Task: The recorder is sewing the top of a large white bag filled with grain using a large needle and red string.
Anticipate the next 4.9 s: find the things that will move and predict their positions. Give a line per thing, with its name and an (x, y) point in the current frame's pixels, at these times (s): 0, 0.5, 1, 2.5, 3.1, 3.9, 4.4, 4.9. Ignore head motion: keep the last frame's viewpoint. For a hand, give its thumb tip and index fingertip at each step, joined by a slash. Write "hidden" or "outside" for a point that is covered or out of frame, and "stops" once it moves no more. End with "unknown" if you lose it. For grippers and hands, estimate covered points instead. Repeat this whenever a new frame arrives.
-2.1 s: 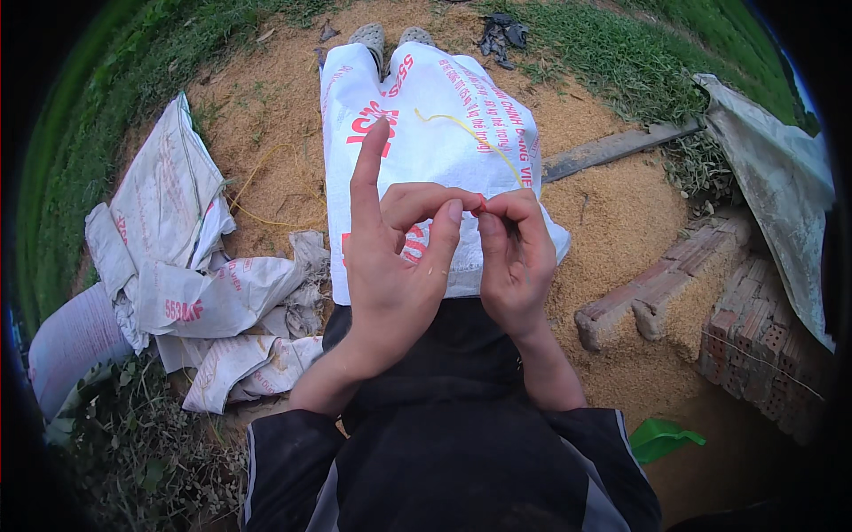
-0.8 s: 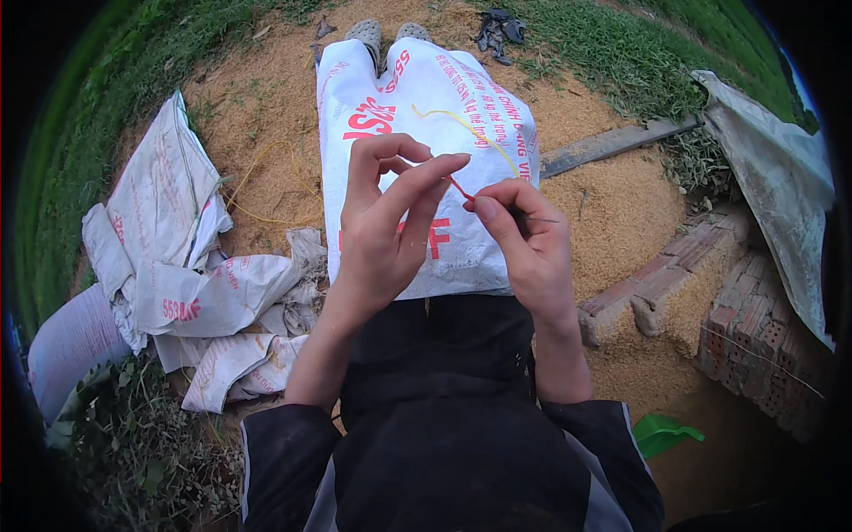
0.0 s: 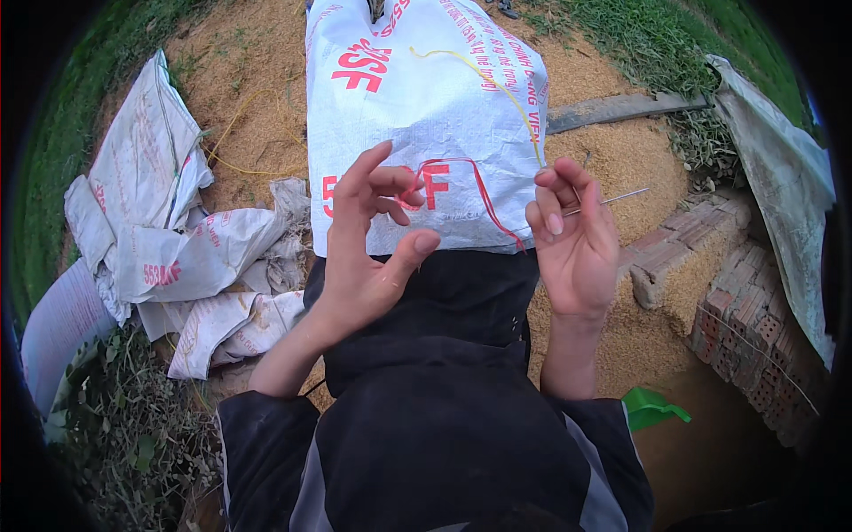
long metal sewing needle: (602, 203) (591, 294) (578, 304) (438, 242) (436, 246) (441, 242) (438, 235) (431, 228)
red plastic string: (479, 184) (506, 231) (501, 239) (442, 322) (431, 328) (425, 322) (427, 316) (437, 298)
white woven sack with red 552SF print: (426, 117) (426, 117) (426, 117) (426, 117) (426, 117) (431, 131) stops
left hand: (441, 240)/(381, 140) (480, 252)/(510, 243) (493, 276)/(502, 289) (418, 226)/(411, 220) (420, 229)/(415, 224) (409, 224)/(420, 202) (419, 229)/(422, 218) (425, 226)/(423, 213)
right hand: (587, 184)/(547, 161) (613, 291)/(569, 250) (569, 293)/(531, 256) (443, 254)/(428, 256) (444, 263)/(427, 265) (442, 255)/(427, 255) (442, 244)/(426, 245) (436, 242)/(431, 243)

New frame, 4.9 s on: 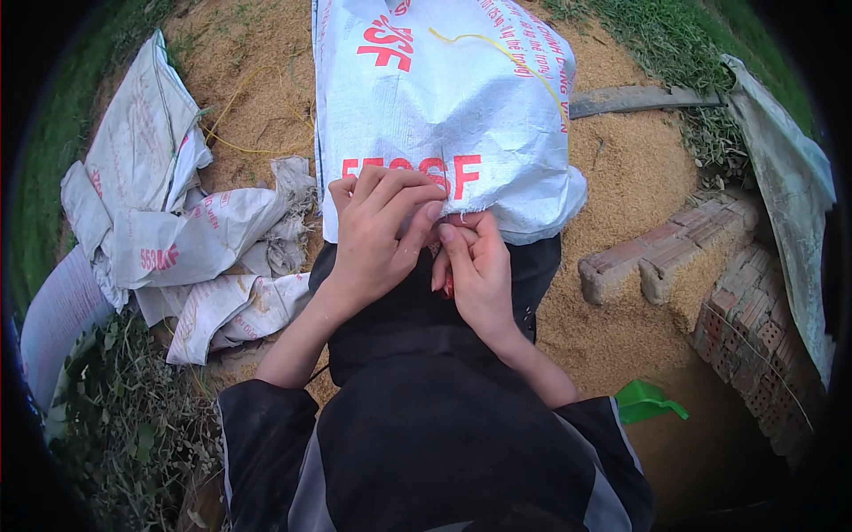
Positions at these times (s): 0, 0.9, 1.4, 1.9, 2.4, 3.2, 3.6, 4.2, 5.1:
long metal sewing needle: (443, 213) (434, 92) (462, 54) (427, 52) (437, 43) (442, 73) (480, 64) (500, 96) (484, 79)
red plastic string: (447, 286) (500, 205) (505, 232) (498, 217) (509, 207) (468, 243) (454, 245) (454, 248) (447, 238)
left hand: (437, 210)/(436, 197) (441, 81)/(442, 96) (474, 47)/(470, 65) outside/(422, 6) outside outside (435, 100)/(424, 76) (441, 198)/(443, 182) (429, 180)/(425, 170)
right hand: (448, 227)/(443, 229) (534, 208)/(508, 187) (517, 216)/(494, 192) (517, 216)/(504, 189) (528, 206)/(507, 189) (485, 177)/(487, 158) (463, 163)/(460, 157) (471, 151)/(465, 165) (452, 156)/(455, 167)

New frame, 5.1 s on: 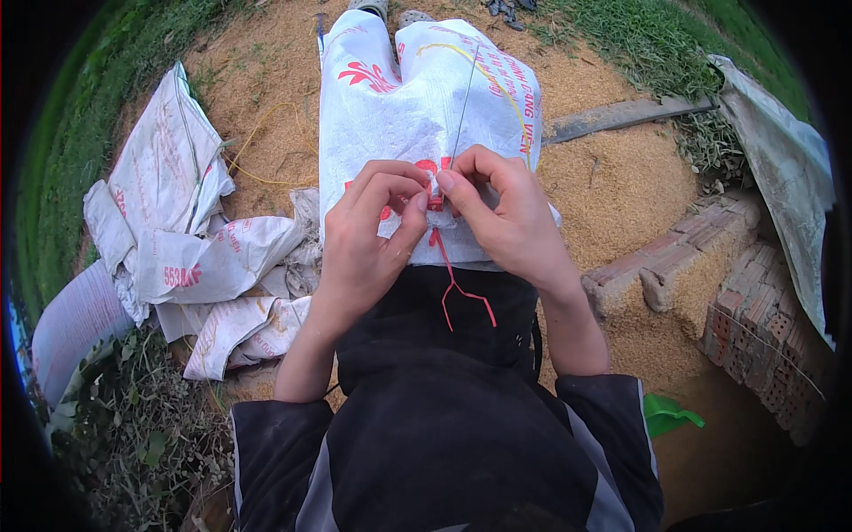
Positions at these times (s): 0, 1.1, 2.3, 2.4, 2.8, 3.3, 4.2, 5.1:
long metal sewing needle: (465, 109) (461, 105) (470, 109) (470, 109) (471, 113) (471, 116) (479, 130) (536, 124)
red plastic string: (442, 250) (440, 249) (444, 232) (441, 232) (434, 233) (433, 239) (429, 237) (454, 184)
left hand: (424, 200)/(420, 191) (412, 203)/(416, 188) (443, 239)/(420, 229) (449, 242)/(426, 229) (427, 243)/(418, 240) (422, 254)/(410, 249) (415, 252)/(401, 253) (428, 240)/(408, 230)
right hand: (441, 178)/(447, 188) (438, 181)/(444, 190) (453, 161)/(449, 176) (451, 162)/(449, 173) (450, 159)/(449, 165) (451, 157)/(450, 166) (455, 168)/(461, 178) (503, 143)/(507, 145)

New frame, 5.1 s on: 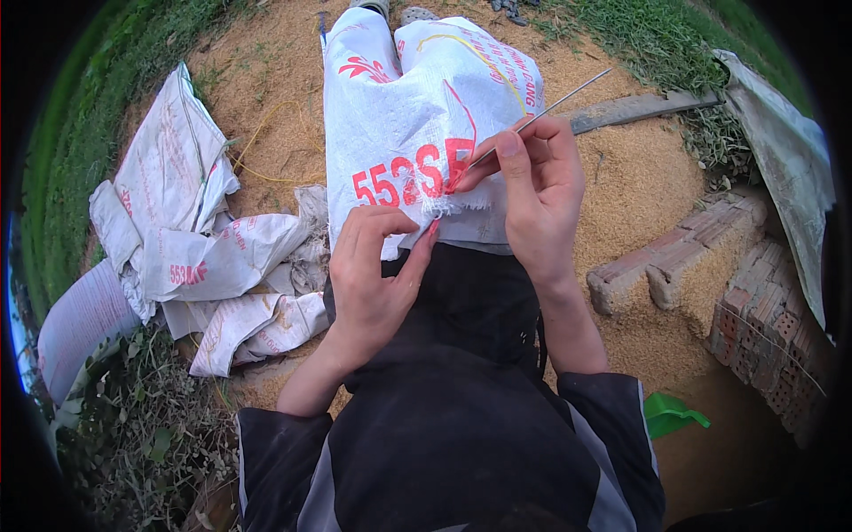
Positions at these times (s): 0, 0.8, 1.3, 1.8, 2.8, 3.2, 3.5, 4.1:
long metal sewing needle: (535, 117) (728, 103) (594, 130) (552, 153) (472, 274) (470, 275) (465, 275) (462, 264)
red plastic string: (454, 180) (664, 95) (489, 198) (478, 217) (460, 306) (478, 339) (477, 344) (469, 322)
white woven sack with red 552SF print: (434, 130) (434, 128) (434, 128) (434, 128) (434, 128) (443, 141) stops
left hand: (429, 236)/(408, 226) (409, 239)/(388, 224) (483, 234)/(476, 190) (432, 201)/(435, 188) (378, 282)/(349, 255) (434, 240)/(428, 221) (433, 242)/(425, 235) (430, 233)/(431, 213)
right hand: (503, 137)/(507, 139) (731, 105)/(718, 99) (570, 146)/(565, 143) (519, 185)/(522, 185) (479, 307)/(480, 303) (478, 305)/(477, 306) (476, 305)/(475, 305) (468, 289)/(468, 287)

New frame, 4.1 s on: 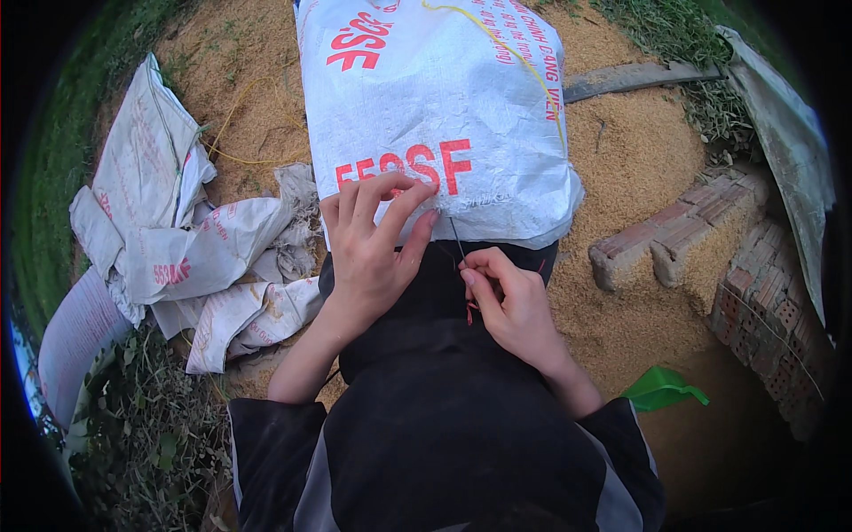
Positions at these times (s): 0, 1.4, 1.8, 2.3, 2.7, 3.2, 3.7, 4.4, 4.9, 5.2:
long metal sewing needle: (459, 246) (455, 182) (382, 84) (360, 54) (381, 46) (475, 49) (483, 54) (439, 56) (450, 67) (464, 61)
red plastic string: (470, 309) (473, 264) (479, 200) (469, 172) (456, 185) (450, 197) (402, 193) (407, 205) (401, 168) (415, 137)
white woven sack with red 552SF print: (435, 110) (443, 107) (469, 111) (465, 111) (369, 116) stops
left hand: (424, 214)/(424, 193) (450, 158)/(441, 165) (363, 59)/(368, 66) (323, 20)/(331, 28) (338, 3)/(350, 10) (447, 96)/(421, 52) (402, 139)/(399, 134) (406, 167)/(395, 162) (391, 179)/(370, 125) (353, 203)/(371, 128)
right hand: (467, 273)/(468, 270) (505, 219)/(496, 209) (525, 206)/(503, 199) (529, 197)/(506, 188) (532, 234)/(540, 250) (463, 99)/(457, 100) (441, 90)/(437, 100) (414, 107)/(420, 108) (412, 125)/(421, 126) (423, 111)/(430, 110)

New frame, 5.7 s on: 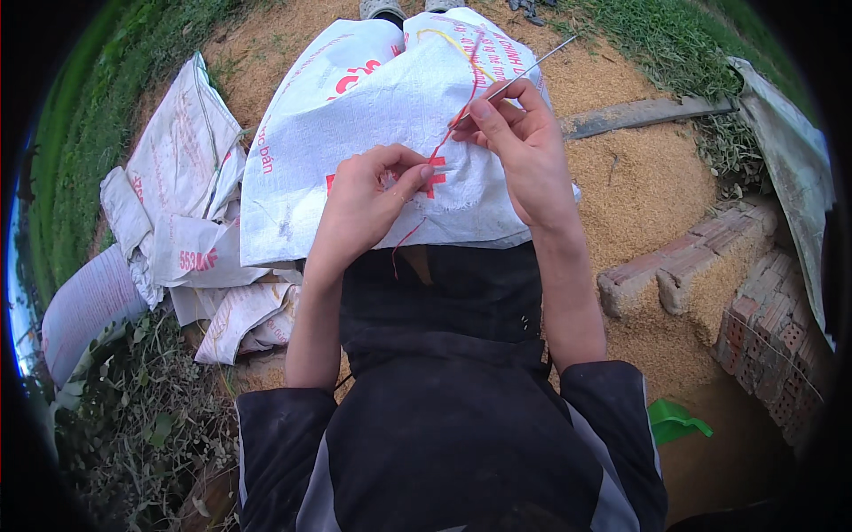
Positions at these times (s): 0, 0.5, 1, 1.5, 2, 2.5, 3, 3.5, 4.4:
long metal sewing needle: (514, 81) (565, 137) (582, 94) (598, 79) (590, 89) (567, 130) (572, 217) (547, 252) (508, 250)
red plastic string: (437, 149) (452, 175) (460, 164) (452, 139) (442, 132) (433, 200) (457, 222) (457, 226) (447, 247)
left hand: (428, 171)/(425, 170) (416, 159)/(416, 160) (422, 204)/(425, 187) (397, 204)/(408, 189) (438, 261)/(424, 254) (407, 312)/(405, 303) (437, 226)/(425, 223) (462, 266)/(451, 251) (458, 325)/(457, 305)
right hand: (478, 105)/(478, 102) (549, 135)/(552, 120) (553, 100)/(558, 96) (577, 83)/(577, 77) (552, 86)/(550, 79) (527, 134)/(528, 129) (528, 241)/(532, 218) (508, 276)/(506, 267) (480, 282)/(481, 264)

